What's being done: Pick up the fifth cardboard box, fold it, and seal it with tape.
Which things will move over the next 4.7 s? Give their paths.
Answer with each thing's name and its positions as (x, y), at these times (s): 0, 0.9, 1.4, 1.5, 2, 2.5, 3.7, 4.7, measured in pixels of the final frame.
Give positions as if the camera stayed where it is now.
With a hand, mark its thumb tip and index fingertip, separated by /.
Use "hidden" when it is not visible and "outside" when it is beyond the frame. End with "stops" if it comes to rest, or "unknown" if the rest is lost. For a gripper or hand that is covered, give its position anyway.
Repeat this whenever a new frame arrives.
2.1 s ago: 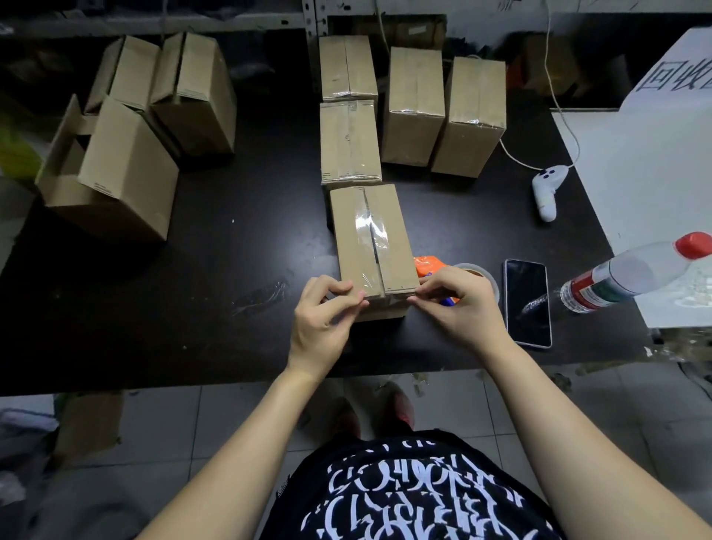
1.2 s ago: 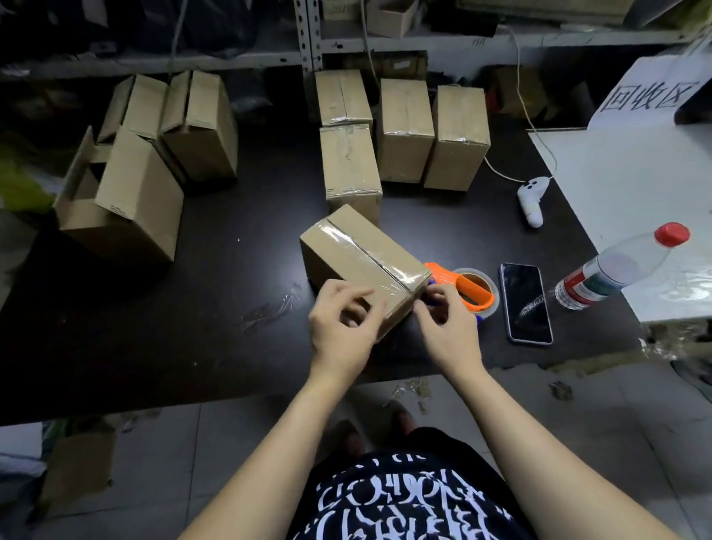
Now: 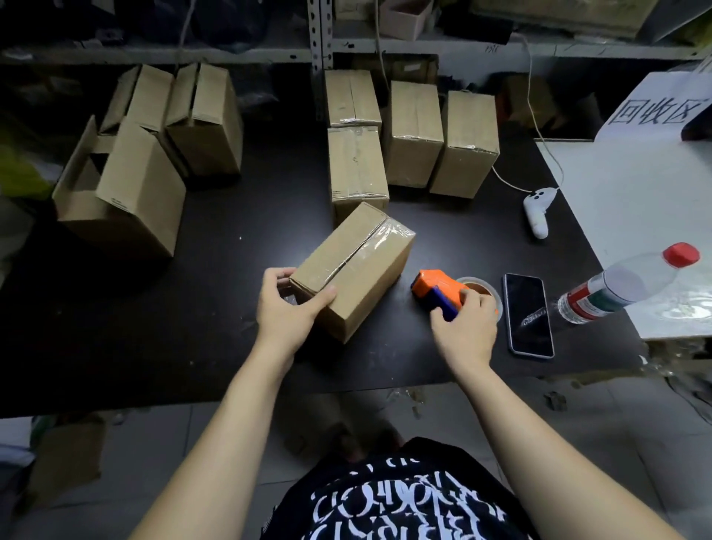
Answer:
taped brown cardboard box: (354, 267) (401, 281) stops
orange and blue tape dispenser: (454, 297) (467, 232) (464, 236) (463, 237) (460, 246) (444, 255) (440, 252) (439, 246)
left hand: (333, 289)/(299, 273) (437, 195)/(434, 170) (442, 198)/(448, 202) (434, 187)/(439, 189) (439, 220)/(436, 226) (426, 239)/(424, 224) (409, 219)/(411, 225) (419, 216)/(425, 213)
right hand: (438, 310)/(458, 295) (453, 252)/(470, 246) (446, 263)/(465, 251) (443, 267)/(468, 251) (435, 282)/(475, 258) (417, 295)/(462, 268) (416, 289)/(449, 257) (425, 274)/(442, 265)

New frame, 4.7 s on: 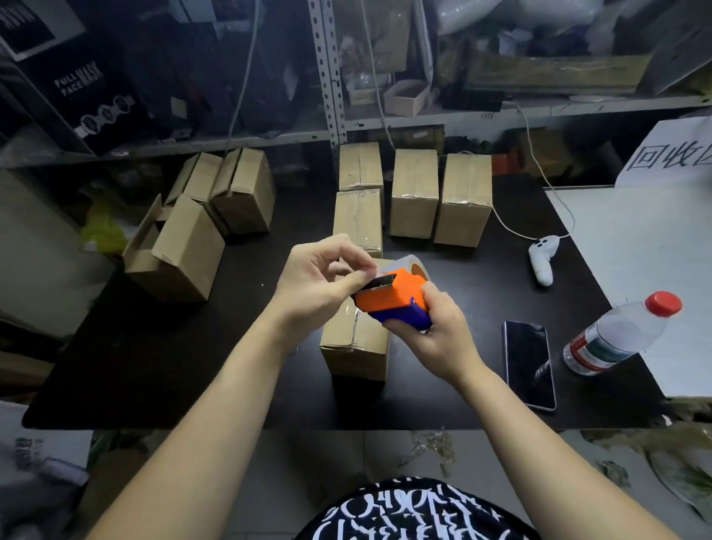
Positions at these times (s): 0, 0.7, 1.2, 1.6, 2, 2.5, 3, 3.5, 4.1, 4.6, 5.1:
orange and blue tape dispenser: (398, 294) (426, 297) (427, 303) (448, 337) (463, 327) (448, 344) (454, 348) stops
strip of clear tape: hidden (388, 266) (399, 264) (405, 258) (422, 254) (366, 285) (345, 300) (344, 321) (344, 344) (330, 330) (341, 337)
left hand: (370, 269)/(374, 267) (382, 254)/(353, 221) (389, 244)/(386, 239) (379, 216)/(374, 215) (396, 249)/(392, 242) (360, 263)/(364, 259) (342, 270)/(345, 271) (316, 297)/(321, 296) (300, 313)/(304, 311) (285, 298)/(286, 294) (296, 292)/(300, 292)
right hand: (385, 318)/(409, 311) (417, 316)/(438, 312) (416, 321)/(435, 314) (440, 345)/(457, 359) (455, 316)/(470, 343) (426, 334)/(453, 356) (366, 315)/(351, 312) (373, 340)/(370, 329) (390, 363)/(408, 379) (406, 371)/(404, 366) (394, 364)/(389, 376)

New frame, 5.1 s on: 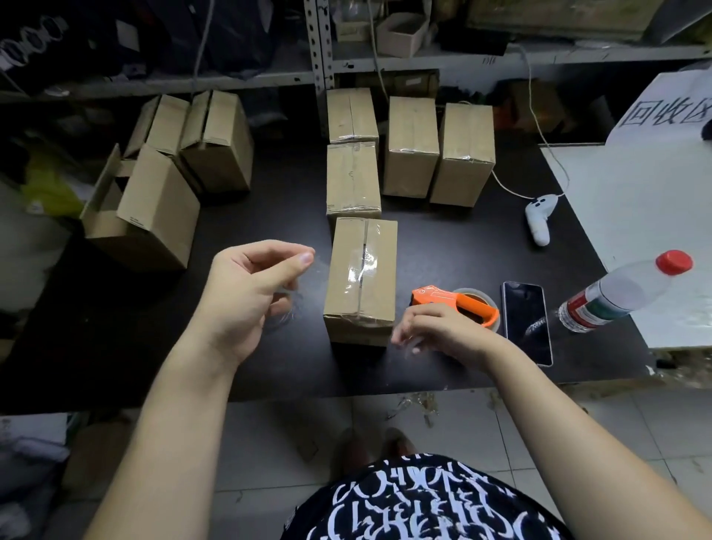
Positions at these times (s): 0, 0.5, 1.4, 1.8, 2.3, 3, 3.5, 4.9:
strip of clear tape: (354, 306) (389, 335) (358, 291) (352, 304) (361, 304) (365, 300) (364, 287) (355, 340)
left hand: (307, 259)/(311, 258) (381, 322)/(383, 317) (300, 255)/(308, 255) (296, 280)/(302, 278) (297, 286)/(301, 285) (295, 265)/(298, 262) (308, 261)/(312, 255) (361, 309)/(363, 311)
right hand: (404, 331)/(401, 344) (433, 364)/(422, 335) (416, 326)/(417, 342) (428, 299)/(416, 315) (436, 303)/(423, 317) (424, 331)/(428, 342) (429, 310)/(426, 319) (389, 320)/(353, 305)

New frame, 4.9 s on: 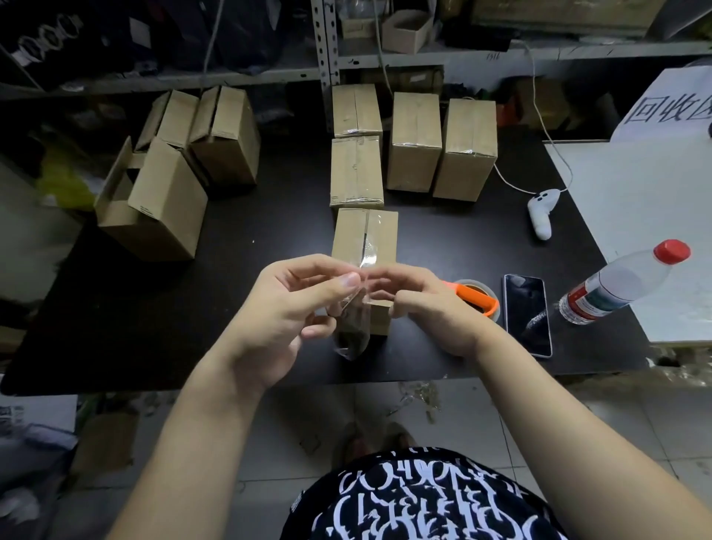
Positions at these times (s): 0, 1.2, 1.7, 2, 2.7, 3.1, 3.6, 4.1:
strip of clear tape: (354, 317) (362, 299) (354, 301) (358, 310) (362, 306) (360, 314) (363, 317) (370, 312)
left hand: (360, 285)/(362, 287) (305, 278)/(308, 275) (295, 283)/(295, 282) (297, 288)/(297, 287) (301, 290)/(299, 289) (313, 307)/(312, 306) (329, 308)/(324, 298) (326, 309)/(329, 292)
right hand: (388, 302)/(353, 287) (417, 317)/(414, 305) (422, 306)/(421, 313) (428, 310)/(429, 313) (430, 302)/(427, 310) (416, 311)/(411, 318) (395, 311)/(409, 297) (399, 316)/(401, 311)

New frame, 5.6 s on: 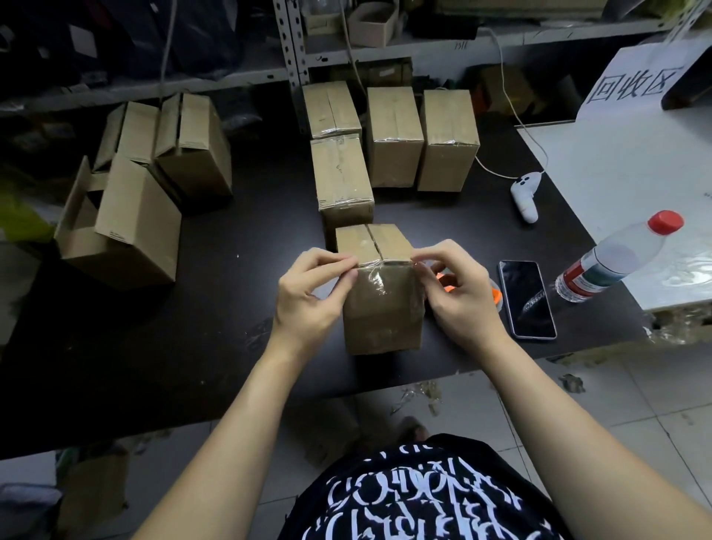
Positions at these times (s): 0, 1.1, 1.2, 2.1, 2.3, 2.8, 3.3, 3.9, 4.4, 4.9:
taped brown cardboard box: (379, 287) (375, 289) (376, 290) (371, 257) (373, 260) (376, 262) (376, 261) (382, 257) (408, 235) (472, 199)
strip of clear tape: (384, 268) (375, 252) (375, 253) (376, 281) (378, 297) (381, 304) (381, 303) (388, 295) (412, 266) (483, 215)
left hand: (350, 271)/(352, 255) (363, 254)/(351, 257) (364, 257)/(352, 257) (371, 291)/(376, 284) (360, 303)/(360, 290) (349, 319)/(350, 308) (350, 323)/(347, 317) (367, 284)/(353, 275) (394, 251)/(375, 240) (463, 200)/(435, 198)
right hand: (418, 266)/(414, 265) (394, 254)/(394, 256) (386, 258)/(393, 258) (393, 292)/(391, 281) (392, 295)/(396, 274) (411, 313)/(409, 299) (408, 315)/(415, 313) (406, 275)/(407, 281) (442, 254)/(442, 253) (522, 190)/(524, 199)

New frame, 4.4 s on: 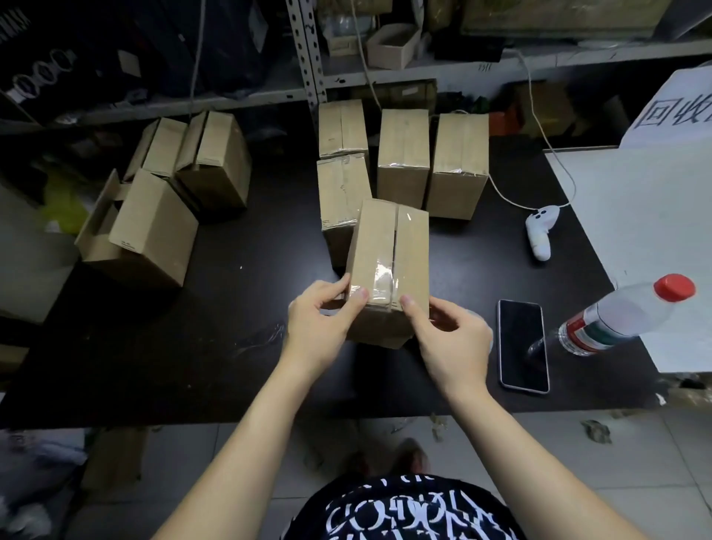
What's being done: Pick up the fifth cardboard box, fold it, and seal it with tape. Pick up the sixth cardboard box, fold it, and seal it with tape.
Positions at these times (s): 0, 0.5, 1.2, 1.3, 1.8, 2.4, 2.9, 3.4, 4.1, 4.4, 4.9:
taped brown cardboard box: (387, 271) (453, 242) (406, 211) stops
untaped brown cardboard box: (139, 230) (139, 230) (139, 230) (139, 230) (139, 230) (139, 230) (164, 237) (275, 281) (307, 283) (322, 290) (327, 293)
strip of clear tape: (384, 305) (458, 262) (408, 234) stops
left hand: (362, 290)/(350, 274) (429, 248)/(411, 239) (397, 224)/(381, 223) (390, 223)/(376, 221) (282, 255)/(273, 237) (64, 241)/(69, 242) (129, 249)/(136, 252) (270, 297)/(255, 302) (258, 271)/(242, 241) (279, 291)/(272, 262) (282, 290)/(277, 269)
right hand: (409, 299)/(413, 296) (495, 243)/(500, 250) (427, 227)/(433, 225) (422, 225)/(431, 222) (327, 233)/(328, 210) (156, 251)/(171, 235) (171, 241)/(166, 224) (273, 287)/(288, 272) (332, 288)/(335, 259) (356, 272)/(356, 256) (367, 274)/(369, 258)

